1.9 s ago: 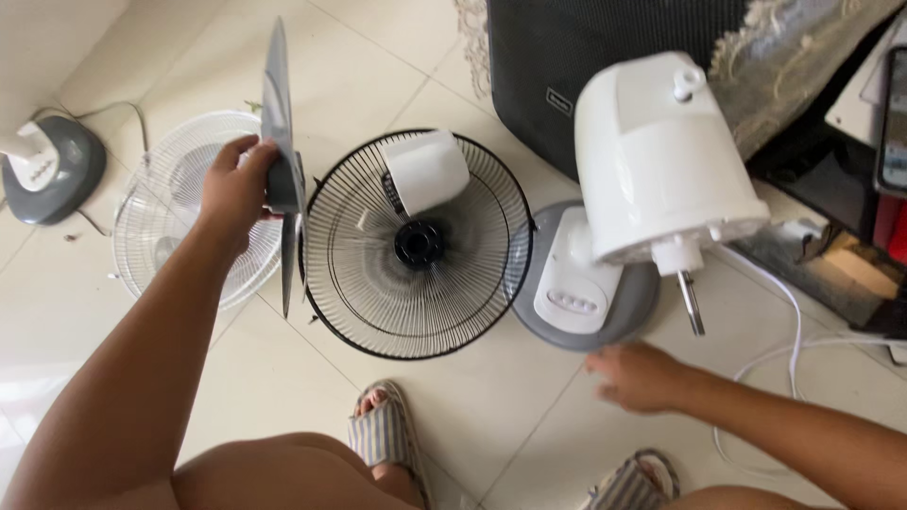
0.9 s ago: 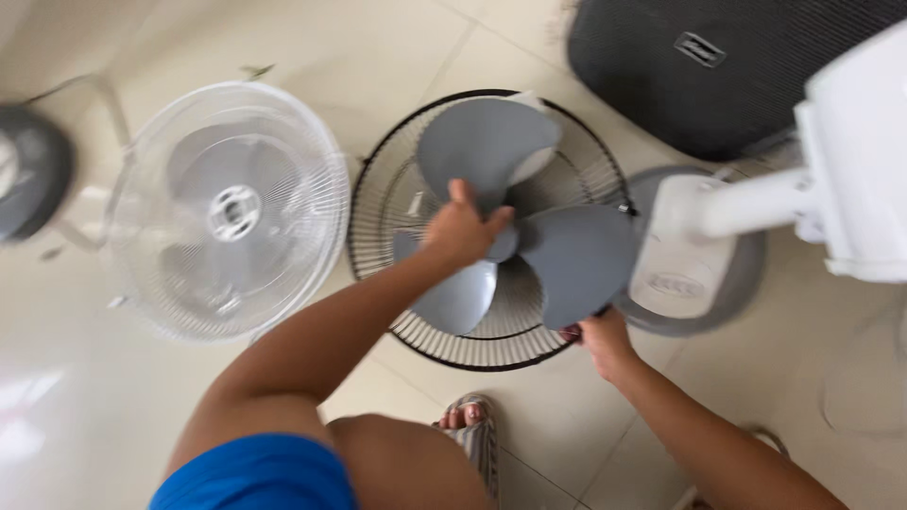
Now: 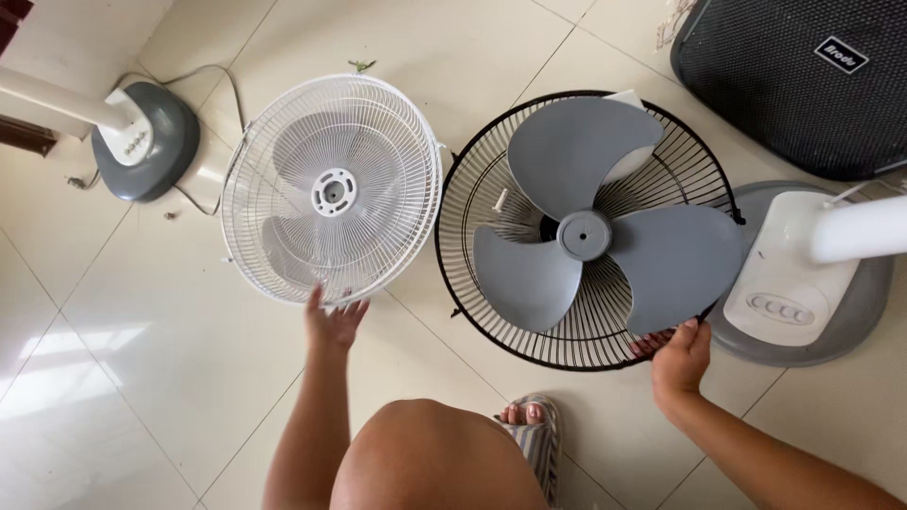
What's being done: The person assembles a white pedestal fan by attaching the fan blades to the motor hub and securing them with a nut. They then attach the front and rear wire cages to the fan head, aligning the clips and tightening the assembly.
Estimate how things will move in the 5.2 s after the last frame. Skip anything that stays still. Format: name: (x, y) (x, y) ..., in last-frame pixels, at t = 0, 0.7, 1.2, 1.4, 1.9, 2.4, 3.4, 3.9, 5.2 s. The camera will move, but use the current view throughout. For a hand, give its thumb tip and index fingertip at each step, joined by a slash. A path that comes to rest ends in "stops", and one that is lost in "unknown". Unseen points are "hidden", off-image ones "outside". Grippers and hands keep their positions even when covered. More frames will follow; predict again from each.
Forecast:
black wire fan cage: (587, 231) (510, 169) stops
white rear wire cage: (333, 191) (350, 229) (654, 353) (706, 431) (742, 505) outside outside outside outside
white front wire cage: (332, 201) (347, 239) (728, 391) (792, 480) outside outside stops
light gray fan blade: (332, 201) (352, 235) (696, 372) (750, 461) outside outside stops
left hand: (319, 288)/(326, 289) (283, 382)/(251, 319) (522, 364)/(524, 298) (563, 404)/(577, 339) (602, 460)/(592, 424) (705, 420)/(693, 360) outside unknown
right hand: (692, 317)/(675, 322) (625, 199)/(588, 213) (833, 463)/(839, 440) outside outside outside outside outside outside

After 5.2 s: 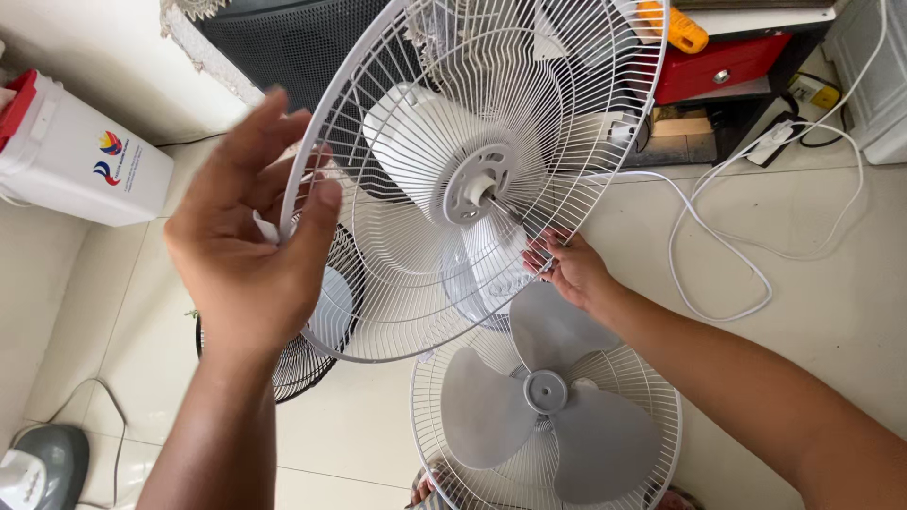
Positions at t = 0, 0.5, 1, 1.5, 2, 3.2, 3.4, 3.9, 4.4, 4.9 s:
white rear wire cage: (475, 177) (478, 173) (469, 180) (468, 185) (468, 189) (477, 183) (477, 181) (468, 179) (445, 211) (449, 218)
light gray fan blade: (546, 391) (546, 391) (546, 391) (546, 391) (546, 391) (546, 391) (546, 391) (546, 391) (546, 391) (528, 419)
left hand: (325, 176)/(275, 104) (297, 212)/(289, 155) (280, 225)/(272, 172) (274, 218)/(271, 166) (273, 222)/(267, 175) (282, 224)/(277, 176) (283, 232)/(277, 185) (283, 230)/(266, 184) (268, 254)/(253, 210) (265, 262)/(249, 219)
right hand: (550, 237)/(546, 231) (534, 240)/(526, 239) (530, 245)/(522, 246) (524, 254)/(516, 253) (522, 253)/(515, 255) (532, 248)/(527, 251) (532, 243)/(526, 248) (532, 238)/(529, 248) (548, 392)/(532, 365) (558, 408)/(558, 390)

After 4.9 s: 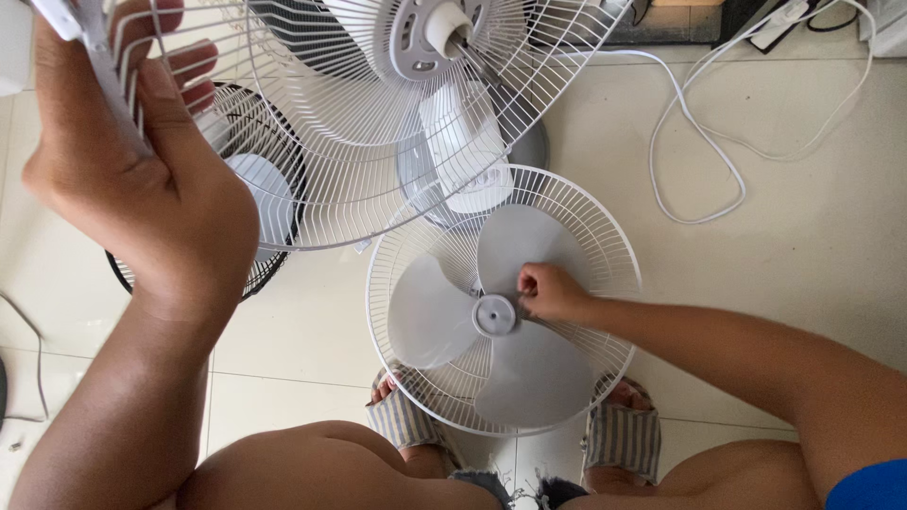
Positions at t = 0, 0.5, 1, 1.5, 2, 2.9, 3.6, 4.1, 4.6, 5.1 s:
white rear wire cage: (411, 57) (406, 62) (405, 69) (415, 17) (417, 21) (392, 22) (371, 36) (361, 34) (395, 24) (425, 24)
light gray fan blade: (495, 315) (505, 297) (557, 263) (557, 272) (557, 272) (573, 264) stops
white plastic lock nut: hidden hidden (521, 344) (517, 338) (509, 367) (599, 339) (590, 334) (586, 16) (489, 110) (461, 54)
left hand: (140, 103)/(85, 16) (147, 104)/(81, 22) (158, 104)/(107, 21) (143, 57)/outside (153, 58)/outside (160, 86)/outside (153, 91)/outside (151, 97)/outside (141, 92)/outside (166, 90)/outside
right hand: (522, 304)/(523, 287) (531, 350)/(507, 346) (536, 326)/(516, 310) (537, 355)/(529, 353) (521, 363)/(504, 355) (568, 336)/(534, 306) (621, 355)/(589, 346) (551, 134)/(610, 49) (480, 128)/(510, 82) (447, 85)/(462, 37)

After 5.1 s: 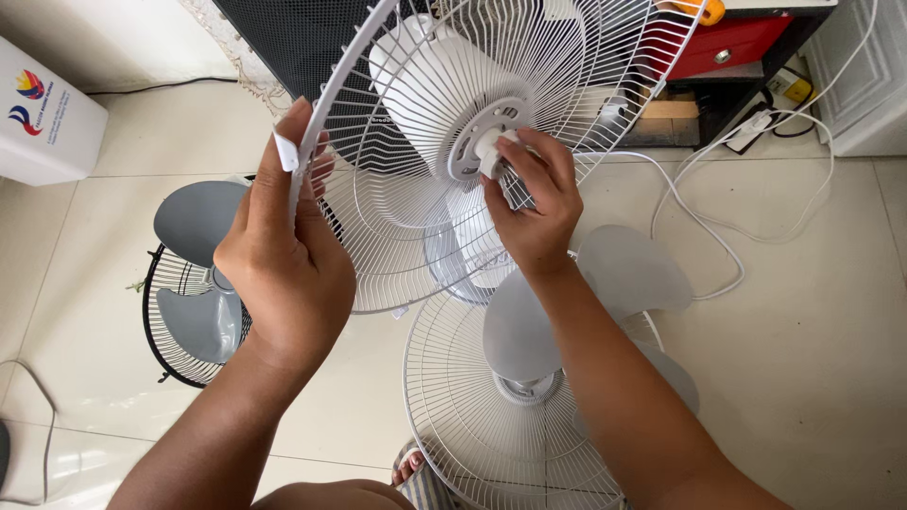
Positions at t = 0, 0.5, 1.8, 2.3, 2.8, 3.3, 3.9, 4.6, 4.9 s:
left hand: (290, 183)/(271, 122) (293, 176)/(269, 121) (296, 169)/(271, 115) (296, 165)/(273, 117) (295, 169)/(277, 113) (285, 158)/(263, 111) stops
right hand: (483, 176)/(499, 142) (484, 168)/(507, 147) (487, 211)/(544, 143) (472, 168)/(515, 132) (470, 153)/(508, 127) (468, 162)/(505, 127) (464, 161)/(501, 136) (480, 165)/(530, 140) (497, 136)/(500, 154)

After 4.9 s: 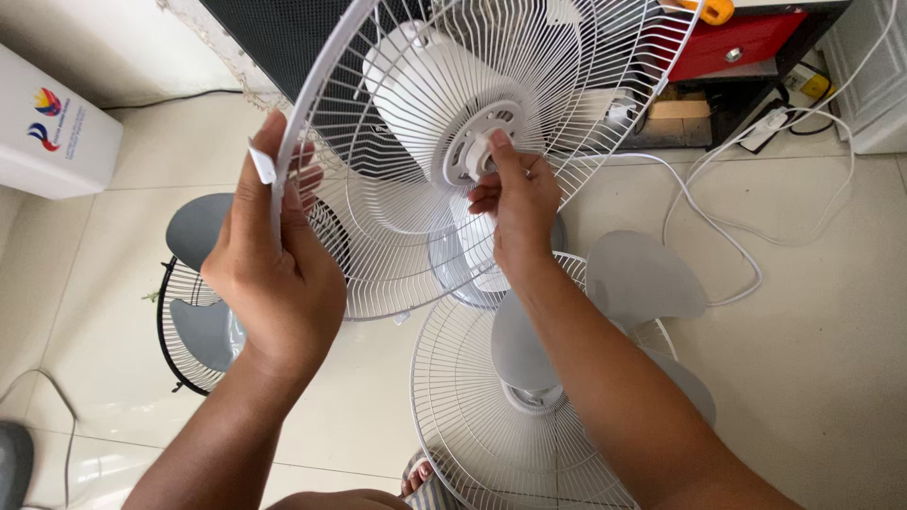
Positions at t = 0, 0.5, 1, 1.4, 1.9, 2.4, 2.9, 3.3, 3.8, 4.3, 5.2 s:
white rear wire cage: (483, 143) (479, 145) (478, 140) (479, 141) (474, 143) (472, 143) (473, 142) (468, 142) (473, 148) (465, 147) (461, 156)
left hand: (281, 179)/(252, 132) (280, 178)/(257, 131) (274, 176)/(252, 129) (280, 181)/(254, 132) (277, 185)/(250, 131) (271, 181)/(247, 125) (275, 177)/(252, 129) (275, 180)/(253, 124) (278, 187)/(252, 138) (269, 183)/(255, 138) (283, 210)/(267, 158)
right hand: (495, 140)/(500, 159) (485, 148)/(487, 162) (460, 179)/(535, 145) (458, 179)/(526, 134) (494, 136)/(508, 147) (505, 137)/(461, 188) (488, 131)/(500, 182) (508, 139)/(472, 186) (472, 151)/(508, 173) (500, 126)/(494, 178) (626, 347)/(604, 306)

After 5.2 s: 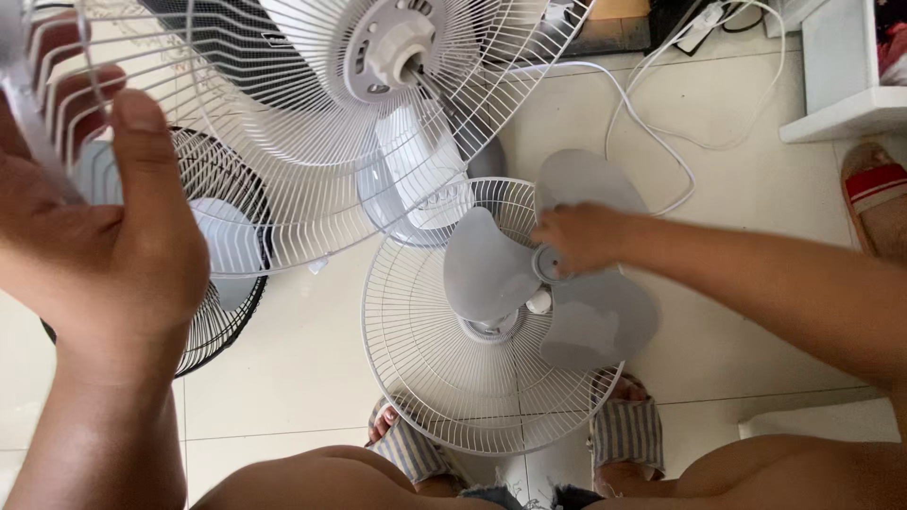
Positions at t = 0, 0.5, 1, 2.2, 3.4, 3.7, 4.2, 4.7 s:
white rear wire cage: (368, 71) (380, 58) (355, 59) (246, 72) (195, 53) (212, 58) (213, 70) (199, 58)
light gray fan blade: (551, 264) (548, 276) (460, 299) (354, 190) (289, 167) (276, 174) (164, 217) (344, 152)
left hand: (127, 151)/(77, 72) (167, 179)/(16, 61) (242, 176)/(89, 23) (189, 193)/outside (200, 289)/(76, 14) (186, 285)/(133, 59) (66, 289)/(162, 29) (226, 287)/(165, 25)
right hand: (565, 280)/(543, 241) (565, 306)/(533, 284) (543, 299)/(545, 290) (509, 163)/(516, 155) (492, 156)/(470, 166) (494, 154)/(468, 164) (472, 172)/(522, 116) (508, 160)/(524, 124)

